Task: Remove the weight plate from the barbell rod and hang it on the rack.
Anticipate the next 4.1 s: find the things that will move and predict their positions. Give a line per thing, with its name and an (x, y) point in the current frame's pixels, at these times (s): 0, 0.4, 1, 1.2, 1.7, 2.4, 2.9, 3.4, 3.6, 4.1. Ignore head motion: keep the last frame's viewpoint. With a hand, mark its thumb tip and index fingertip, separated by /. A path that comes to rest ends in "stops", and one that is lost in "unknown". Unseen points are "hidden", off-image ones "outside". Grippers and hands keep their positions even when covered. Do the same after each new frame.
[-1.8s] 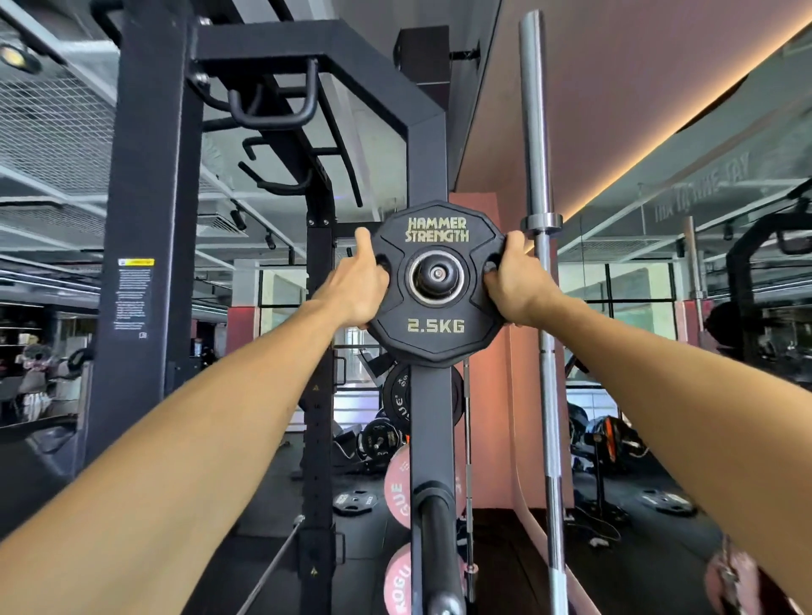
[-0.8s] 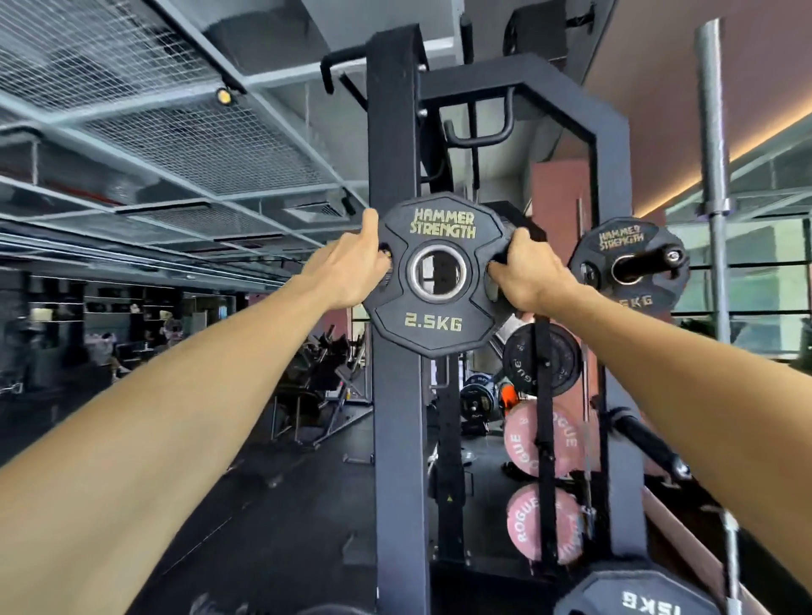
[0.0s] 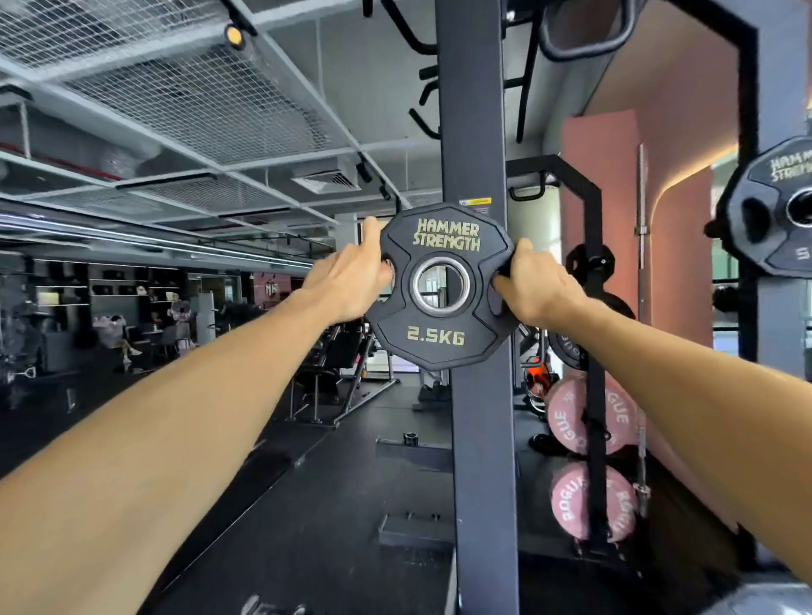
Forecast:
small black Hammer Strength 2.5 kg plate: (441, 285) (432, 352) (421, 591) outside outside outside outside outside outside outside
left hand: (381, 268)/(373, 249) (373, 350)/(363, 334) outside/(343, 604) outside outside outside outside outside outside outside
right hand: (497, 274)/(514, 271) (481, 354)/(497, 347) outside outside outside outside outside outside outside outside

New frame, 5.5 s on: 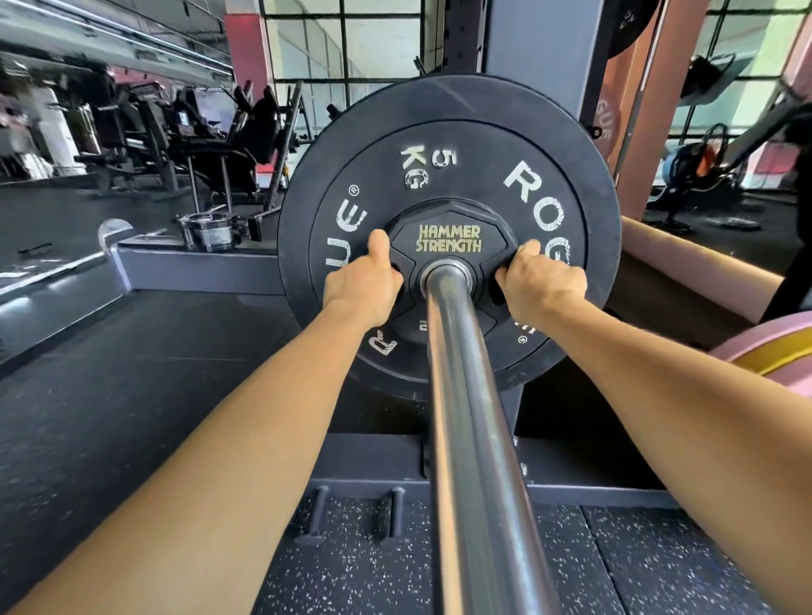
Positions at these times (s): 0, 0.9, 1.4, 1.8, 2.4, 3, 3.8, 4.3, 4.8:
black barbell collar clamp: (211, 231) (211, 231) (211, 231) (205, 224) (218, 243) (169, 248) (172, 215) (514, 582) outside
left hand: (375, 277)/(374, 251) (142, 278)/(122, 234) (33, 245)/(27, 214) (170, 227)/(164, 202) (193, 264)/(192, 254) (102, 263)/(116, 252) outside unknown
right hand: (510, 266)/(528, 262) (354, 258)/(409, 202) (170, 198)/(217, 169) (253, 202)/(255, 199) (266, 237)/(260, 239) (222, 234)/(216, 222) (245, 194)/(204, 169) unknown

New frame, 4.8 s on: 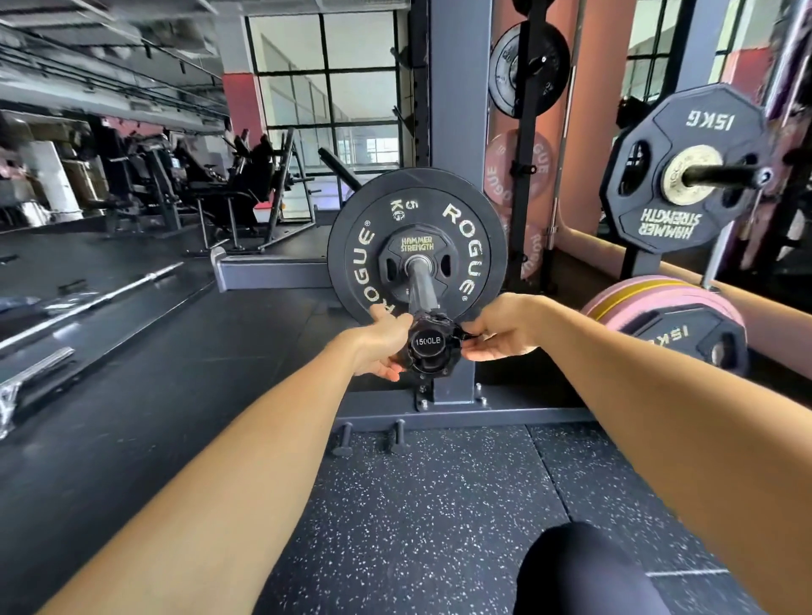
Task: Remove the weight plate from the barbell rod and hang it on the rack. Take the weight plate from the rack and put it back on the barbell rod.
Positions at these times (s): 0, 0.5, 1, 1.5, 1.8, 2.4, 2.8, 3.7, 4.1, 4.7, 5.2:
black barbell collar clamp: (430, 346) (431, 326) (425, 290) (423, 273) (422, 271) (423, 267) (420, 268) (426, 270) (425, 271) stops
left hand: (412, 314)/(383, 316) (403, 300)/(394, 310) (400, 276)/(397, 284) (398, 260)/(395, 268) (398, 259)/(394, 268) (400, 260)/(398, 265) (402, 257)/(399, 266) (420, 238)/(406, 260) (414, 246)/(405, 262) (412, 243)/(411, 248) (398, 233)/(386, 245)
right hand: (466, 335)/(463, 337) (453, 315)/(455, 323) (442, 282)/(442, 296) (443, 266)/(441, 271) (441, 266)/(444, 269) (422, 231)/(434, 243) (417, 237)/(427, 253) (442, 283)/(436, 282) (443, 281)/(435, 279) (433, 255)/(434, 258) (452, 238)/(446, 249)

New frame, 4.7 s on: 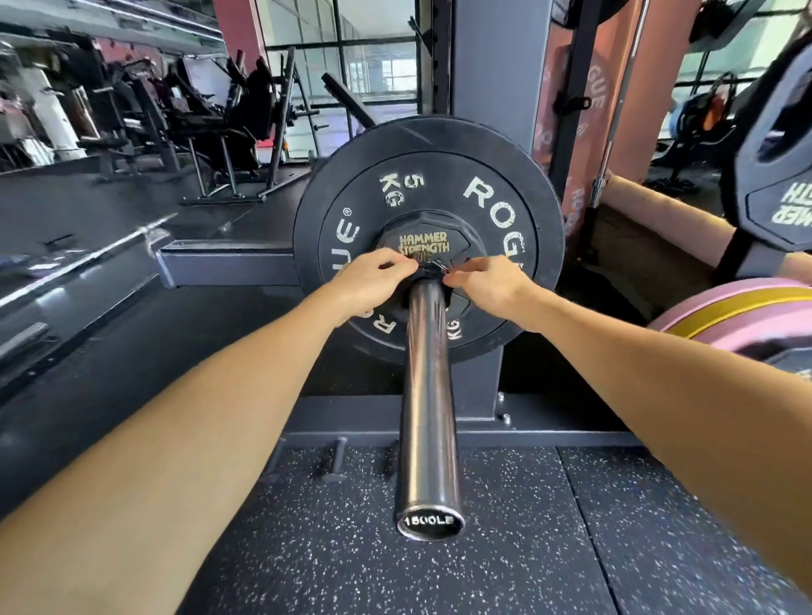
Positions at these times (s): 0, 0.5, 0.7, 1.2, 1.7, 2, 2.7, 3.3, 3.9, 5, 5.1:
left hand: (413, 256)/(413, 259) (372, 284)/(356, 292) (358, 421)/(330, 441) outside outside outside outside outside (57, 155)/(58, 164) (189, 142)/(189, 149) (198, 137)/(199, 144)
right hand: (448, 276)/(449, 274) (487, 297)/(473, 308) (538, 441)/(516, 449) outside outside outside outside outside/(2, 193) (123, 154)/(128, 164) (221, 144)/(225, 150) (230, 141)/(234, 147)

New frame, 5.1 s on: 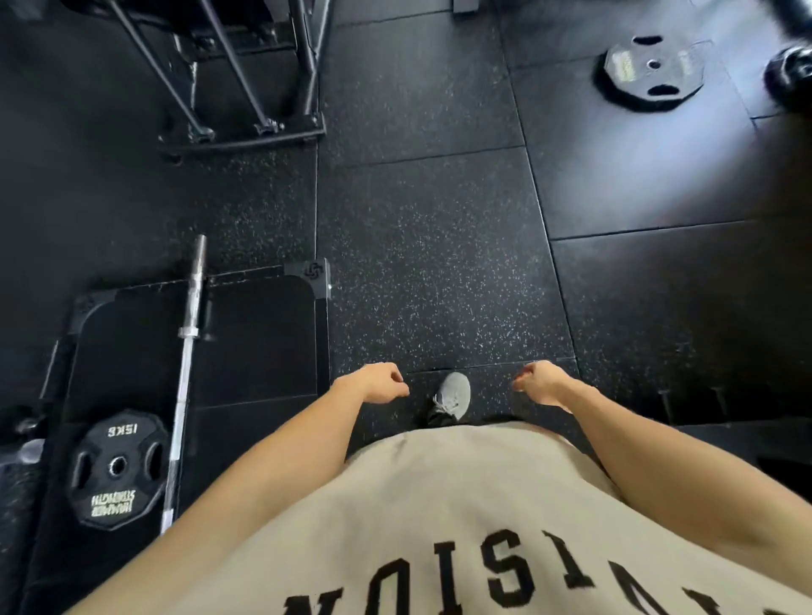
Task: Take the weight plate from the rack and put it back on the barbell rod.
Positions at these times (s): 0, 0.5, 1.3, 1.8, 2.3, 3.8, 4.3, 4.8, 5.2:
left hand: (409, 387)/(401, 384) (417, 218)/(411, 225) (582, 32)/(574, 41) outside outside outside outside outside outside
right hand: (514, 381)/(517, 383) (519, 223)/(527, 232) (647, 71)/(645, 87) (760, 17)/(753, 34) outside outside outside outside outside

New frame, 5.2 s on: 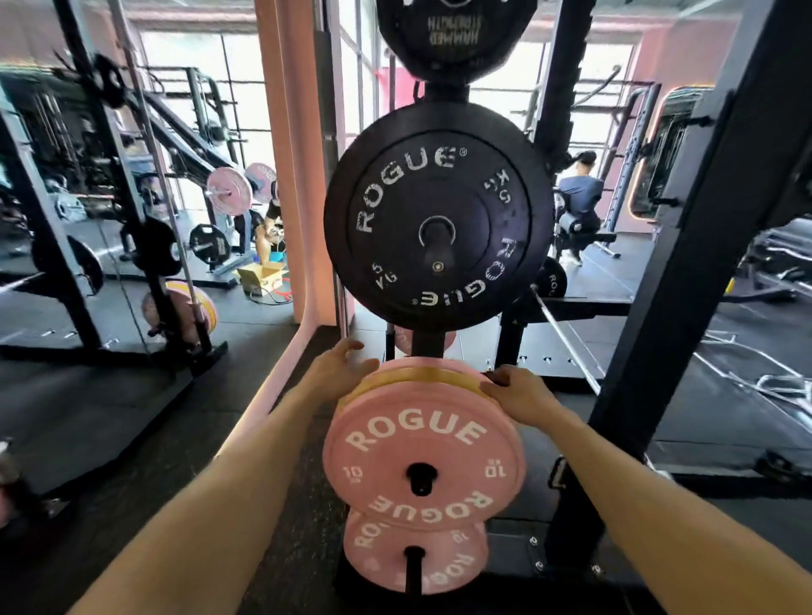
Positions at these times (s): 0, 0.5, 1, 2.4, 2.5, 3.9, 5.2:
large black Rogue 5 kg bumper plate: (438, 221) (437, 225) (437, 231) (439, 256) (440, 260) outside outside
left hand: (378, 360)/(361, 346) (392, 168)/(364, 153) (389, 183)/(357, 166) (381, 190)/(334, 159) (379, 191)/(328, 157) outside outside
right hand: (480, 384)/(488, 377) (497, 187)/(516, 181) (485, 166)/(542, 143) (512, 185)/(543, 172) (519, 186)/(546, 176) outside outside

